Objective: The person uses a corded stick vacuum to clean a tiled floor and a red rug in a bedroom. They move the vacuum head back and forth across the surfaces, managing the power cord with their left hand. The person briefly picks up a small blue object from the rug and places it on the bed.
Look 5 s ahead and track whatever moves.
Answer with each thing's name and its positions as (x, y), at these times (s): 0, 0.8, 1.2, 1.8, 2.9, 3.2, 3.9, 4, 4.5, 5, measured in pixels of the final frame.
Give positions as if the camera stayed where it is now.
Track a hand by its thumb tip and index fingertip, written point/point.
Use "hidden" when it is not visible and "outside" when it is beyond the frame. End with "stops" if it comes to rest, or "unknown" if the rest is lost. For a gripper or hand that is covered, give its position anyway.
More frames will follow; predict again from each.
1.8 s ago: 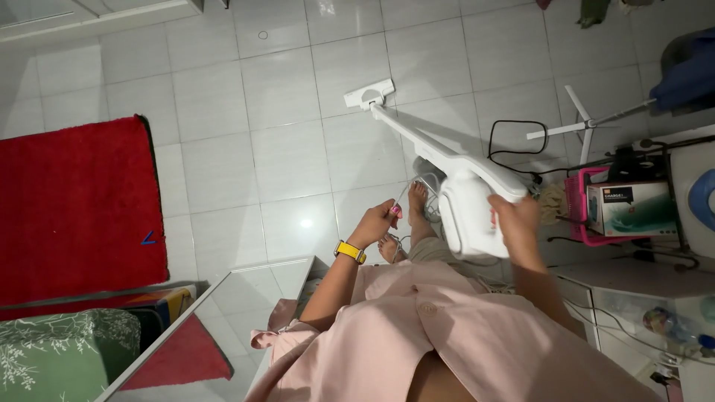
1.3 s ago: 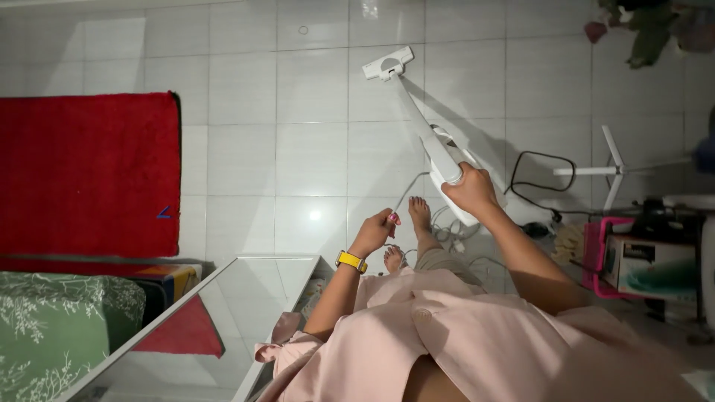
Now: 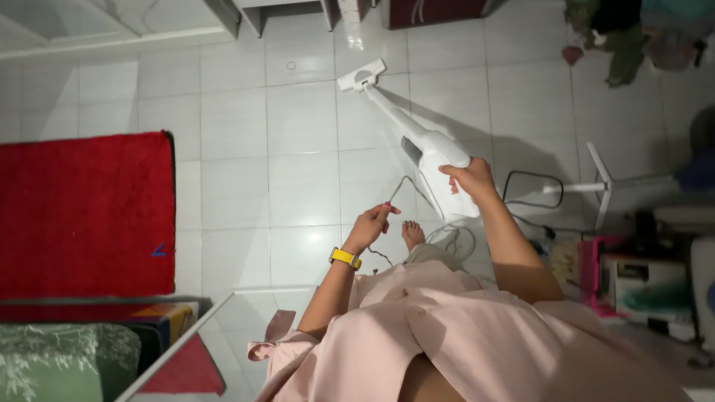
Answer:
white stick vacuum: (430, 154) (484, 353) (469, 323) (437, 211) (457, 241) (472, 308) outside outside (566, 390) (577, 294)
vacuum power cord: (398, 189) (438, 325) (432, 313) (398, 263) (419, 274) (425, 318) (459, 369) (464, 371) (484, 366) (499, 305)
left hand: (386, 204)/(398, 214) (425, 326)/(420, 337) (421, 318)/(419, 333) (387, 280)/(394, 297) (407, 291)/(413, 308) (413, 328)/(415, 345) (440, 371)/(438, 386) (448, 373)/(443, 386) (471, 366)/(465, 379) (487, 309)/(482, 317)
right hand: (440, 169)/(448, 173) outside (474, 354)/(477, 361) (438, 234)/(444, 234) (462, 268)/(464, 273) (482, 334)/(484, 347) outside outside outside (575, 321)/(571, 336)

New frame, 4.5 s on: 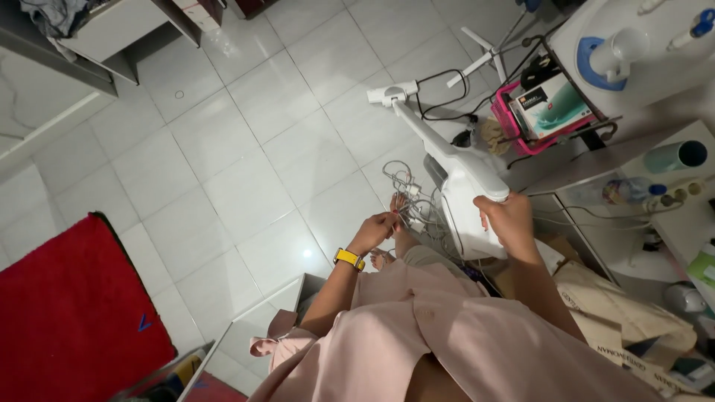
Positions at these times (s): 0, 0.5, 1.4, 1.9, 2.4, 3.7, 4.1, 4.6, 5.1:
white stick vacuum: (458, 176) (432, 100) outside (412, 29) (430, 119) (401, 44) (373, 13) (371, 29) (392, 66)
vacuum power cord: (407, 210) (395, 156) (375, 48) (383, 75) (399, 147) (382, 76) (355, 60) (352, 68) (367, 110)
left hand: (396, 215)/(399, 231) (384, 162)/(389, 175) (375, 71)/(388, 88) (375, 94)/(386, 110) (389, 152)/(391, 168) (372, 94)/(384, 112) (355, 82)/(370, 94) (351, 89)/(367, 100) (357, 127)/(370, 140)
right hand: (477, 205)/(482, 223) (442, 122)/(446, 136) (413, 9)/(415, 17) (414, 51)/(419, 56) (435, 154)/(454, 160) (407, 69)/(418, 74) (381, 35)/(387, 39) (378, 56)/(383, 57) (401, 93)/(413, 97)

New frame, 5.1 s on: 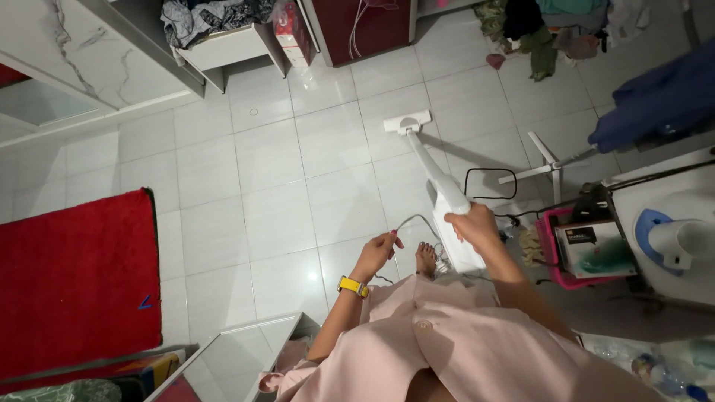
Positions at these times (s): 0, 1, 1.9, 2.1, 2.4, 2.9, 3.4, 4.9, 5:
white stick vacuum: (444, 192) (430, 270) (412, 163) (409, 148) (404, 145) (419, 198) (445, 269) (386, 125) (381, 120)
vacuum power cord: (408, 220) (403, 282) (384, 203) (379, 197) (377, 199) (390, 239) (409, 283) (386, 154) (380, 150)
left hand: (393, 232)/(402, 247) (387, 286)/(390, 303) (375, 225)/(387, 237) (374, 221)/(386, 231) (374, 223)/(387, 233) (376, 257)/(388, 268) (395, 289)/(402, 307) (380, 167)/(393, 176) (375, 164)/(388, 173)
right hand: (444, 220)/(455, 227) (436, 307)/(450, 314) (417, 191)/(423, 192) (415, 174)/(419, 174) (410, 169)/(415, 169) (431, 229)/(439, 228) (469, 317)/(475, 310) (419, 146)/(424, 138) (411, 141)/(416, 134)

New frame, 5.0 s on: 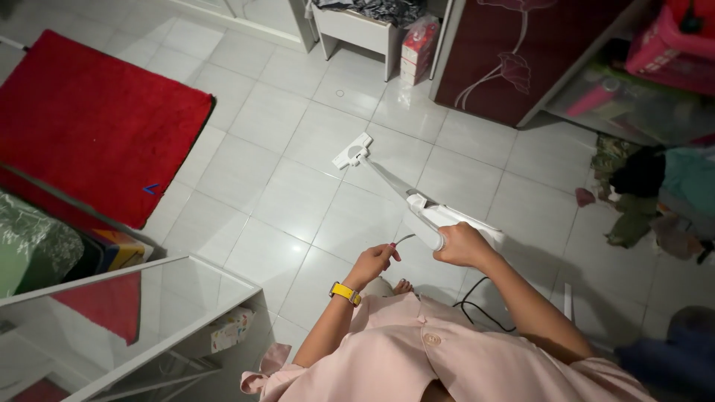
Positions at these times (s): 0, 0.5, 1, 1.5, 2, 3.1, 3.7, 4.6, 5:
white stick vacuum: (425, 213) (390, 156) (349, 100) (322, 63) (318, 33) (245, 21) (190, 4) outside (52, 4)
vacuum power cord: (406, 237) (377, 195) (334, 130) (313, 90) (309, 56) (229, 51) (195, 48) (109, 16) (53, 28)
left hand: (392, 247)/(398, 261) (366, 208)/(373, 220) (322, 137)/(330, 151) (301, 103)/(312, 115) (300, 67)/(312, 78) (218, 65)/(232, 73) (187, 63)/(200, 70) (108, 29)/(123, 35) (46, 37)/(64, 46)
right hand: (437, 254)/(447, 249) (411, 192)/(417, 188) (374, 130)/(377, 128) (337, 91)/(346, 85) (333, 58)/(342, 53) (266, 24)/(274, 21) (220, 4)/(227, 1) outside outside

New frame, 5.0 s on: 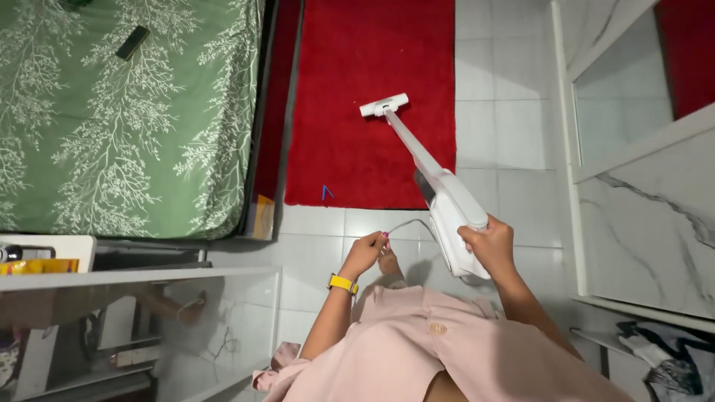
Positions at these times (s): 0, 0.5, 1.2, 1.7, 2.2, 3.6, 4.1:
white stick vacuum: (441, 195) (403, 152) (396, 143) (392, 135) (394, 140) (394, 124) (400, 95)
vacuum power cord: (407, 222) (368, 174) (376, 156) hidden hidden hidden hidden
left hand: (387, 235)/(391, 240) (355, 182)/(358, 196) (386, 156)/(384, 165) (421, 154)/(408, 160) (421, 168)/(407, 167) (420, 139)/(410, 145) (391, 93)/(398, 111)
right hand: (465, 232)/(472, 238) (416, 180)/(423, 185) (404, 176)/(413, 179) (403, 178)/(407, 176) (400, 185)/(404, 180) (401, 154)/(406, 157) (409, 121)/(417, 126)

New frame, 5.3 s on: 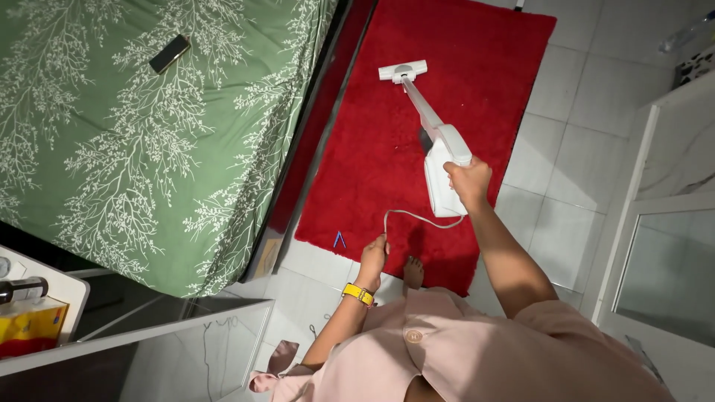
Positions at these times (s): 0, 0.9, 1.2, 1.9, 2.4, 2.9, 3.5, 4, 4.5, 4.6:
white stick vacuum: (441, 147) (414, 244) (415, 285) (445, 354) (458, 239) (487, 62) (492, 29) (489, 67) (465, 133) (459, 146)
vacuum power cord: (393, 211) (373, 269) (374, 300) (399, 339) (389, 260) (421, 153) (427, 157) (419, 181) (398, 213) (394, 219)
left hand: (385, 235)/(390, 252) (362, 287)/(363, 306) (361, 314)/(361, 334) (384, 343)/(377, 363) (368, 274)/(365, 292) (399, 187)/(403, 198) (393, 190)/(396, 200) (381, 210)/(386, 221) (368, 237)/(369, 247) (365, 242)/(364, 252)
right hand: (448, 166)/(451, 167) (420, 268)/(424, 271) (421, 313)/(426, 316) (462, 395)/outside (465, 278)/(468, 289) (492, 90)/(494, 94) (495, 46)/(496, 49) (493, 86)/(498, 88) (466, 152)/(468, 155) (458, 165)/(461, 170)

